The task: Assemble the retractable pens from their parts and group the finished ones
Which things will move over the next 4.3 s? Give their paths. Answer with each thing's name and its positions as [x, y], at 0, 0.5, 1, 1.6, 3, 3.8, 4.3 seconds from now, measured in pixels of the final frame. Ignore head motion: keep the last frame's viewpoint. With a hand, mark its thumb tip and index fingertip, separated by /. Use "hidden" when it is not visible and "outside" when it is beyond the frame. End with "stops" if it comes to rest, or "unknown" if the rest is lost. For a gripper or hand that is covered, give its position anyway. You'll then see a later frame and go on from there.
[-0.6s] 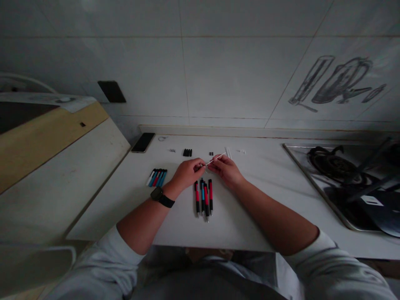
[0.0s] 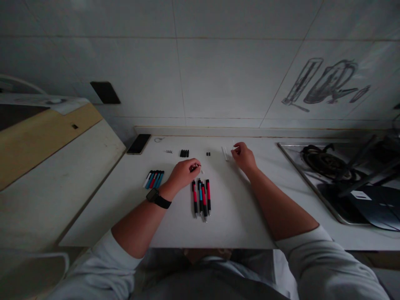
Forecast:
white ink refill: [234, 150] [229, 154] stops
small dark pen spring: hidden hidden hidden [202, 167] [211, 153] stops
right hand: [233, 151]/[234, 147] [233, 156]/[230, 154] [232, 156]/[228, 154] [202, 166]/[204, 170] [213, 157]/[212, 154] [203, 171]/[206, 170] [206, 166]/[205, 166]

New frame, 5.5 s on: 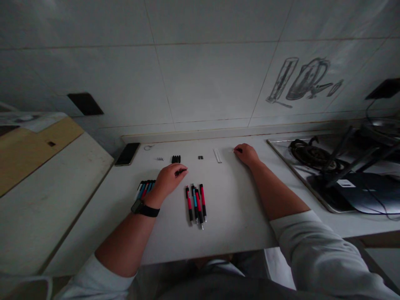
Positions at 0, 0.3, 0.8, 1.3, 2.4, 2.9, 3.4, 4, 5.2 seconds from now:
black pen grip section: [180, 172] [181, 172] [188, 175] [197, 168] [197, 171] [198, 171] [197, 171] [196, 172] [196, 174]
silver pen tip: hidden hidden hidden [190, 169] [192, 171] [192, 171] [190, 171] [186, 170] [165, 159]
left hand: [186, 172]/[187, 171] [186, 173]/[187, 171] [194, 177]/[190, 175] [192, 173]/[192, 173] [193, 171]/[191, 180] [193, 171]/[193, 179] [191, 170]/[188, 178] [189, 169]/[188, 176] [163, 159]/[166, 160]
right hand: [236, 151]/[234, 151] [237, 152]/[235, 151] [201, 167]/[202, 171] [201, 165]/[203, 174] [201, 167]/[206, 176] [201, 168]/[206, 176] [199, 172]/[201, 172] [197, 170]/[197, 173] [200, 175]/[194, 175]

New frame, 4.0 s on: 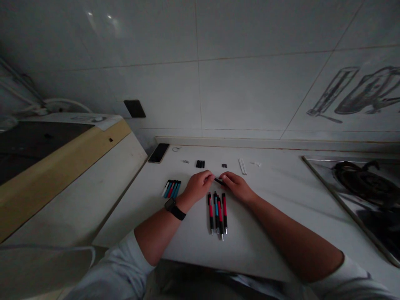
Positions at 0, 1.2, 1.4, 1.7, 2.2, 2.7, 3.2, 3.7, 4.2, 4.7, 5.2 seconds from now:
black pen grip section: [219, 181] [219, 182] [219, 181] [218, 180] [218, 176] [224, 170] [219, 169] [205, 163] [204, 164] [204, 165] hidden
silver pen tip: [212, 178] [190, 162] stops
left hand: [214, 177]/[212, 183] [189, 163]/[191, 163] [189, 163]/[190, 164] [189, 163]/[191, 164] [198, 164]/[199, 160] [222, 177]/[223, 168] [217, 175]/[220, 166] [203, 170]/[206, 162] [203, 169]/[205, 164] [203, 169]/[205, 162] [212, 171]/[216, 167]
right hand: [222, 179]/[221, 181] [223, 184]/[217, 183] [223, 183]/[217, 181] [223, 182]/[217, 180] [223, 179]/[221, 177] [225, 175]/[225, 172] [224, 174]/[223, 173] [223, 175]/[221, 174] [222, 176]/[221, 175] [222, 177]/[221, 175] [226, 183]/[224, 182]

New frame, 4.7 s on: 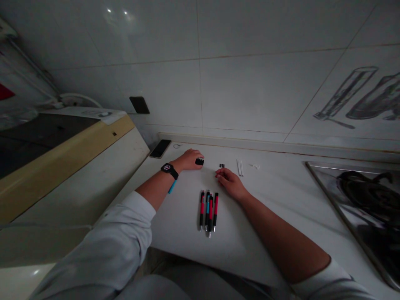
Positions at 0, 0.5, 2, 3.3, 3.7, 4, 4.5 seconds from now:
red pen barrel: [216, 205] [216, 205] [221, 203] [216, 174] [214, 174] stops
black pen grip section: [215, 221] [215, 221] [216, 214] [230, 178] [227, 178] stops
left hand: [201, 166]/[204, 160] [208, 170]/[212, 165] [210, 181]/[213, 180] [207, 174]/[208, 172] [209, 175]/[210, 172] [209, 175]/[210, 174] [207, 175]/[210, 177]
right hand: [217, 176]/[217, 174] [221, 182]/[219, 181] [220, 194]/[224, 193] [228, 179]/[226, 177] stops

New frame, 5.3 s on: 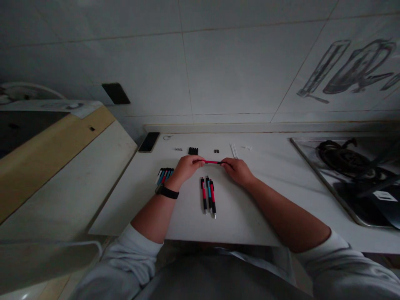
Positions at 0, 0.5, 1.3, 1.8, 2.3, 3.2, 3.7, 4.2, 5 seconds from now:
red pen barrel: [210, 162] [210, 161] [211, 161] [211, 163] [211, 162] [198, 162] [179, 173] [172, 178] [172, 178]
left hand: [203, 163]/[205, 162] [204, 161]/[206, 159] [205, 162]/[207, 160] [206, 164]/[207, 162] [205, 163]/[204, 161] [196, 158]/[196, 155] [181, 164]/[182, 165] [178, 172]/[179, 170] [177, 172]/[179, 170]

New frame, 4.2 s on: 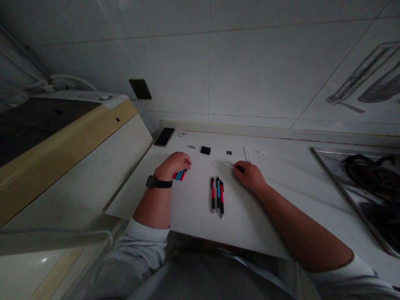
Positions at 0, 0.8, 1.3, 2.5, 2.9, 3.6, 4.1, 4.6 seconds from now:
black pen grip section: [241, 169] [243, 168] [237, 168] [219, 167] [217, 166] [215, 166] [213, 165] [212, 165]
white ink refill: [231, 165] [232, 163] [235, 157] [237, 161] [240, 162] [237, 164] [254, 154] [254, 155]
left hand: [189, 168]/[190, 167] [188, 168]/[190, 167] [201, 161]/[201, 160] [224, 169]/[225, 166] [220, 168]/[222, 167] [218, 169]/[219, 169] [216, 166]/[216, 167] [216, 167]/[216, 167]
right hand: [236, 170]/[233, 170] [236, 165]/[234, 167] [236, 161]/[234, 163] [238, 161]/[239, 161] [238, 160]/[241, 161] [236, 160]/[237, 164] [250, 153]/[252, 152] [255, 156]/[255, 155]

